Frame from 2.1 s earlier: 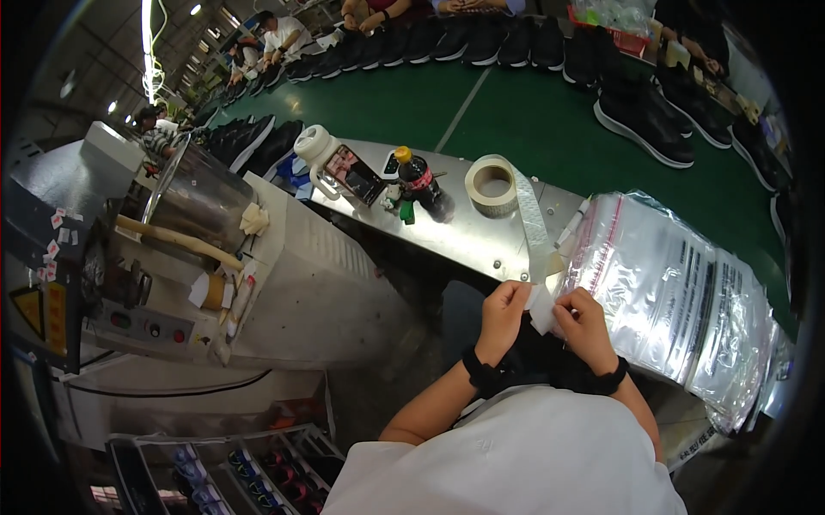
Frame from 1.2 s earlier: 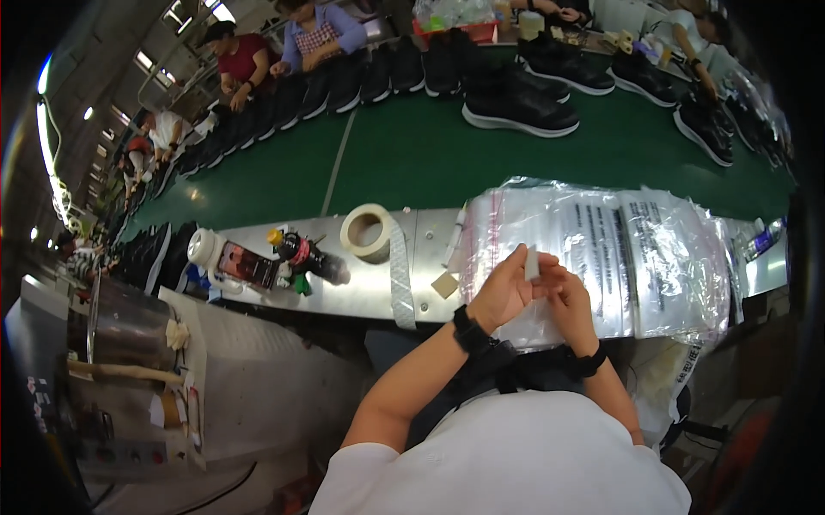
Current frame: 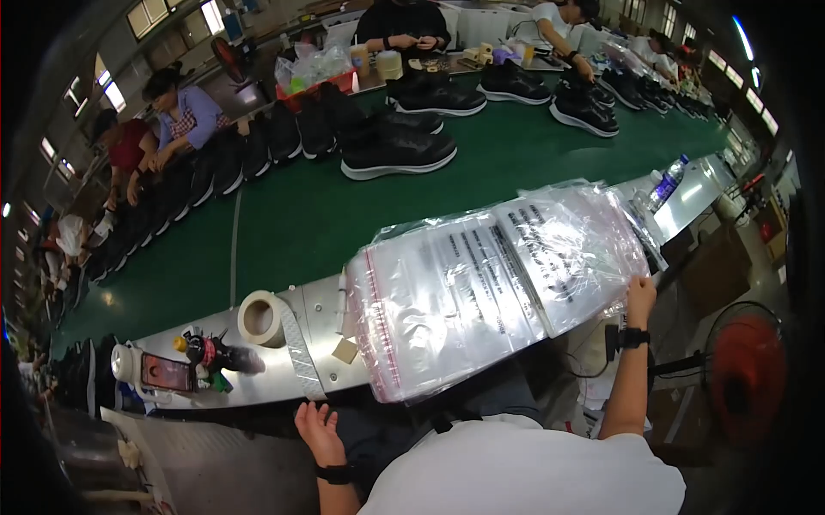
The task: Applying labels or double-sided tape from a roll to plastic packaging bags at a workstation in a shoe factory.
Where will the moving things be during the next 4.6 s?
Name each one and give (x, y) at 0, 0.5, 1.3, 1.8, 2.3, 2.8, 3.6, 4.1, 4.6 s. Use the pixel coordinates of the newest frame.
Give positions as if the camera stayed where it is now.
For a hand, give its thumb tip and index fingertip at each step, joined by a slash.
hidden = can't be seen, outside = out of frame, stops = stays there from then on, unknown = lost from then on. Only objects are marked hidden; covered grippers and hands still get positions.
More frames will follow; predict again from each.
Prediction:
roll of white labels with trailing strip: (267, 321) (256, 327) (247, 326) (248, 326) (252, 319) stops
clear printed plastic bag: (576, 254) (555, 272) (555, 272) (555, 272) (555, 272) (555, 272) (555, 272) (555, 272) hidden
clear printed plastic bag: (445, 303) (445, 303) (445, 303) (445, 303) (445, 303) (445, 303) (445, 303) (437, 293) (575, 250)
left hand: (309, 407)/(303, 402) (349, 393)/(360, 385) (296, 367)/(303, 363) (367, 391)/(375, 389) (424, 380)/(403, 352) (436, 382)/(406, 357) (450, 285)/(457, 286) (419, 338)/(431, 337) (310, 411)/(308, 405)
right hand: (635, 277)/(633, 282) (439, 356)/(431, 351) (420, 388)/(426, 388) (386, 387)/(392, 384) (415, 330)/(428, 315) (426, 327)/(433, 316) (454, 308)/(450, 308) (433, 328)/(439, 328) (628, 276)/(625, 281)

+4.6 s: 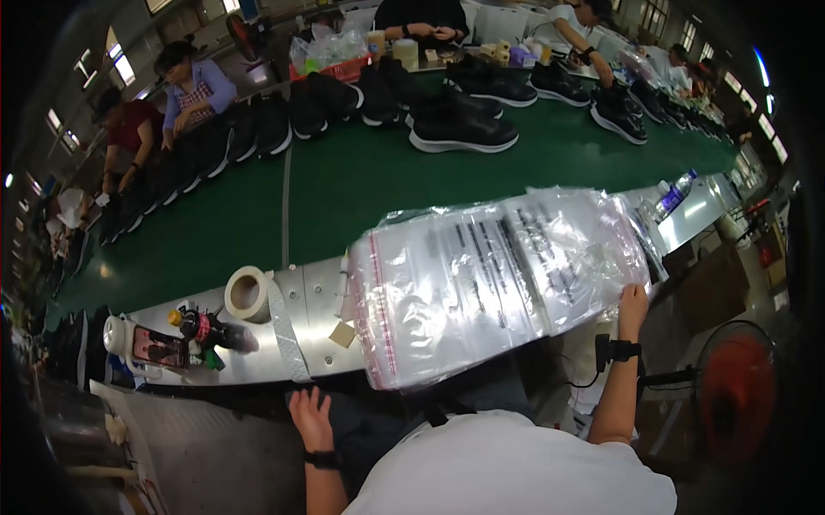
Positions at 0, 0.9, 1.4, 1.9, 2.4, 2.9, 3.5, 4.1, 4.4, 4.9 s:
clear printed plastic bag: (445, 296) (445, 296) (445, 296) (445, 296) (445, 296) (445, 296) (445, 296) (448, 280) (437, 289) (460, 276)
small white label: hidden hidden (370, 382) hidden hidden hidden (434, 299) hidden hidden hidden
left hand: (303, 393)/(300, 387) (339, 372)/(355, 377) (358, 376)/(366, 373) (422, 373)/(409, 346) (415, 382)/(401, 355) (401, 352)/(391, 341) (416, 281)/(430, 278) (378, 314)/(389, 313) (396, 327)/(394, 316) (381, 324)/(392, 330)
right hand: (630, 285)/(627, 289) (388, 387)/(387, 382) (370, 376)/(375, 373) (421, 319)/(434, 304) (421, 322)/(429, 310) (434, 319)/(435, 315) (466, 297)/(462, 295) (444, 330)/(445, 325) (499, 259)/(495, 267) (411, 335)/(403, 328)

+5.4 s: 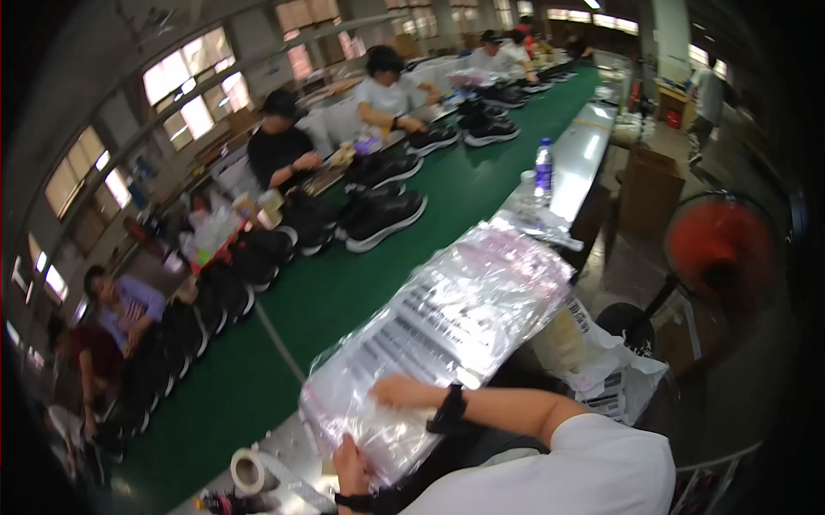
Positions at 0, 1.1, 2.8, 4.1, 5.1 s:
clear printed plastic bag: (387, 386) (454, 328) stops
clear printed plastic bag: hidden (348, 434) (348, 434) (348, 434) (362, 414)
small white label: hidden hidden (319, 486) (356, 433) hidden
left hand: (343, 437)/(361, 454) (372, 493)/(374, 490) (313, 495)/(321, 490) (343, 439)/(361, 433) (337, 426)/(356, 417)
right hand: (374, 398)/(380, 403) (403, 446)/(393, 444) (386, 480)/(386, 480) (379, 413)/(381, 411) (406, 433)/(382, 422)

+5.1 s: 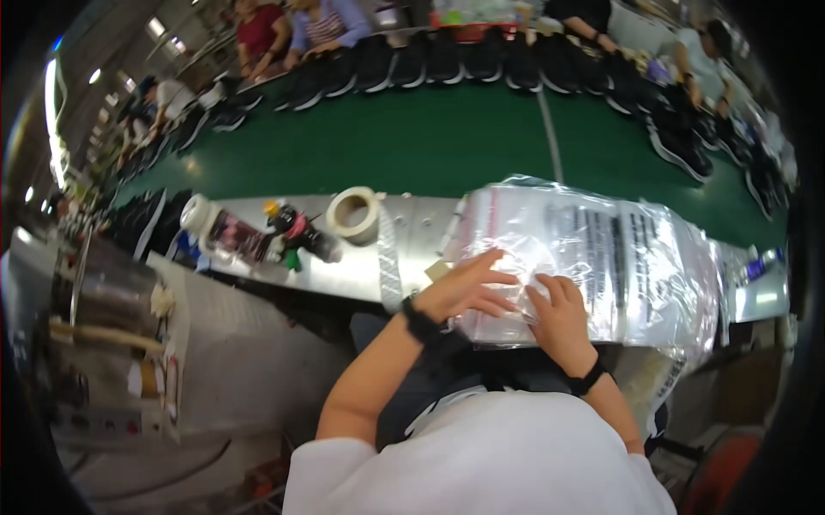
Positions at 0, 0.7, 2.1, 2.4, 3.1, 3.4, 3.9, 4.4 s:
clear printed plastic bag: (541, 264) (663, 282) stops
left hand: (495, 249)/(505, 256) (382, 324)/(387, 314) (426, 314)/(434, 318) (433, 320)/(440, 318) (441, 317)/(450, 313) (443, 315)/(452, 311) stops
right hand: (534, 313)/(535, 285) (695, 349)/(695, 354) (444, 334)/(437, 336) (541, 397)/(536, 395) (557, 406)/(554, 403) (561, 404)/(558, 402) (567, 408)/(563, 405) (546, 393)/(540, 387)

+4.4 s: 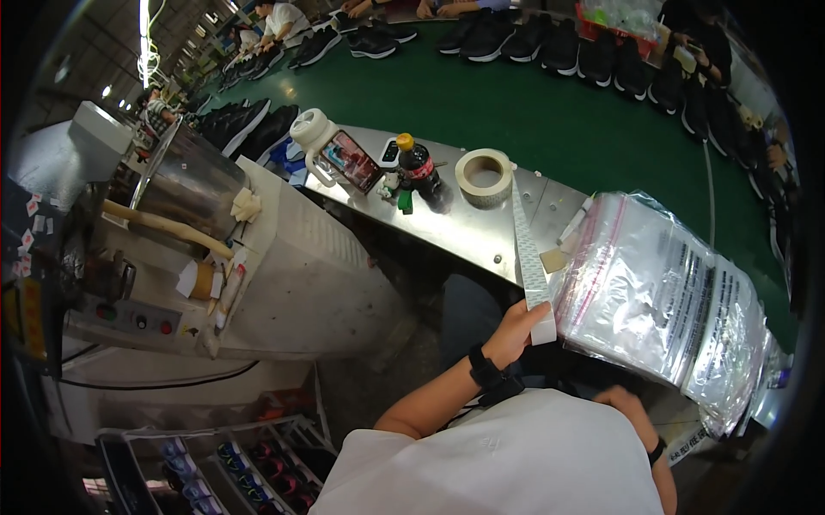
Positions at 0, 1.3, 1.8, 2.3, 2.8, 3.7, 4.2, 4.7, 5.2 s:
clear printed plastic bag: (634, 286) (634, 286) (634, 286) (634, 286) (634, 286) (642, 284) (718, 345) (730, 342) (730, 342)
small white label: hidden hidden (536, 323) (595, 303) (647, 282) hidden hidden hidden hidden
left hand: (545, 303)/(555, 301) (546, 354)/(543, 345) (533, 312)/(538, 312) (585, 347)/(586, 317) (639, 266)/(645, 277) (600, 280)/(608, 290) (491, 303)/(496, 304) (521, 315)/(533, 317) (547, 332)/(546, 325)
right hand: (602, 411)/(599, 404) (545, 352)/(547, 350) (565, 357)/(568, 354) (609, 300)/(624, 298) (629, 304)/(630, 303) (626, 308)/(627, 305) (722, 412)/(724, 416) (576, 349)/(575, 339) (545, 331)/(550, 330)

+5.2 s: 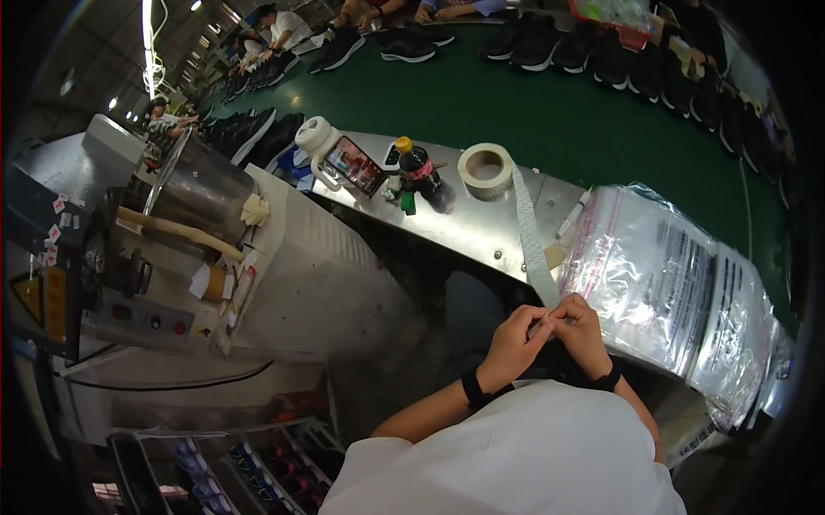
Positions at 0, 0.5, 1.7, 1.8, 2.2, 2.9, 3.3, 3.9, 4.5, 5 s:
clear printed plastic bag: (641, 279) (641, 279) (641, 279) (641, 279) (649, 278) (643, 278) (637, 276) (729, 343) (734, 332) (734, 332)
small white label: hidden (553, 309) (635, 289) (643, 290) hidden hidden hidden hidden hidden hidden
left hand: (548, 323)/(547, 317) (549, 300)/(551, 302) (636, 265)/(641, 282) (646, 271)/(645, 286) (590, 259)/(595, 258) (609, 284)/(605, 301) (605, 277)/(595, 298) (499, 292)/(500, 294) (506, 288)/(504, 286) (536, 306)/(543, 307)
right hand: (547, 323)/(552, 322) (587, 342)/(592, 341) (657, 303)/(666, 298) (651, 302)/(663, 290) (636, 311)/(640, 301) (619, 312)/(628, 313) (638, 294)/(641, 299) (722, 422)/(726, 423) (609, 315)/(608, 314) (561, 334)/(559, 329)

